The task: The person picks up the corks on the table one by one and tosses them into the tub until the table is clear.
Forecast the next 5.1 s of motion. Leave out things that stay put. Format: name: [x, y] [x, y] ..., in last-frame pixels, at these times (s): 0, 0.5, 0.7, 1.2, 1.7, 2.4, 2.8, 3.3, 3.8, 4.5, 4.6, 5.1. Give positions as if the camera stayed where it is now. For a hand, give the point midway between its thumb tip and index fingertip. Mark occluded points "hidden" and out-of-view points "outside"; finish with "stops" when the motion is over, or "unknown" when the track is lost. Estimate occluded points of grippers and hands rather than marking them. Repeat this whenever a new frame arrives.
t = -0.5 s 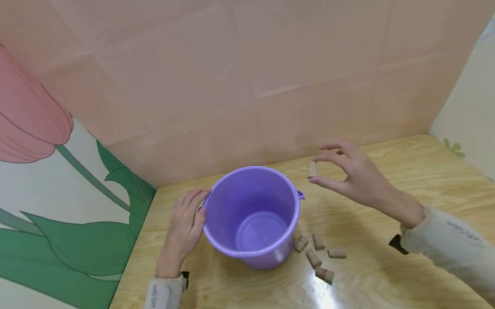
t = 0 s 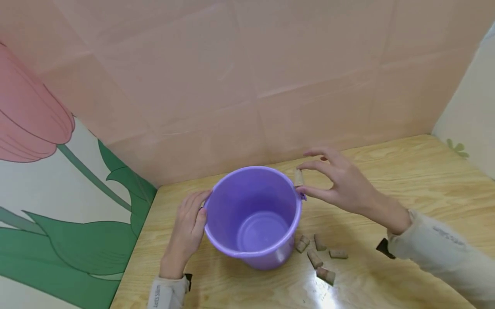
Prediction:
small tan cork: [299, 178] [287, 192] [284, 195] [281, 199] [284, 201] hidden hidden hidden hidden hidden hidden hidden
right hand: [306, 181] [296, 194] [293, 196] [291, 202] [292, 202] [292, 203] [298, 201] [315, 202] [322, 211] [319, 234] [319, 235] [322, 239]

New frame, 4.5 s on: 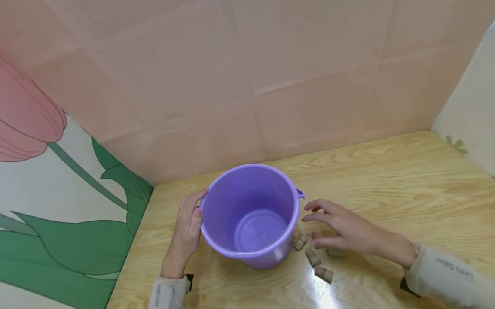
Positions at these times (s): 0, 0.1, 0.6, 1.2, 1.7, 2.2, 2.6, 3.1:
small tan cork: [317, 238] [317, 238] [317, 238] [317, 239] [317, 238] [314, 215] [313, 199] [309, 182]
right hand: [317, 233] [317, 235] [320, 238] [324, 240] [323, 237] [324, 216] [323, 199] [321, 184]

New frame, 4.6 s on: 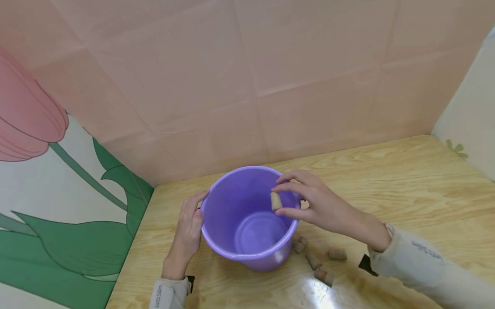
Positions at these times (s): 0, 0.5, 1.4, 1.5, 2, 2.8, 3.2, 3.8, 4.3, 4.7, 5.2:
small tan cork: [276, 201] [276, 202] [285, 227] stops
right hand: [285, 204] [285, 204] [287, 203] [288, 202] [306, 199] [328, 209] [334, 218] [336, 237] [340, 251] [343, 259] [346, 263]

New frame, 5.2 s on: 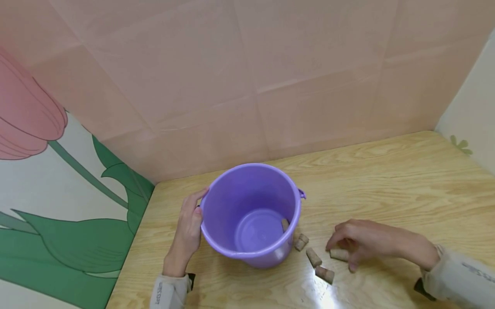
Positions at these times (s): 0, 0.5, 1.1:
long tan cork: [340, 254] [337, 250] [328, 221]
right hand: [347, 261] [344, 255] [335, 226]

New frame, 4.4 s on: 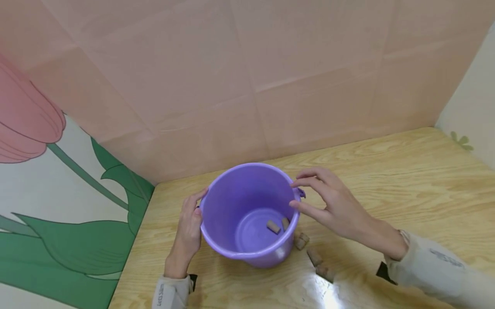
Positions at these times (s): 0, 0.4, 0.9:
right hand: [301, 197] [311, 193] [319, 197]

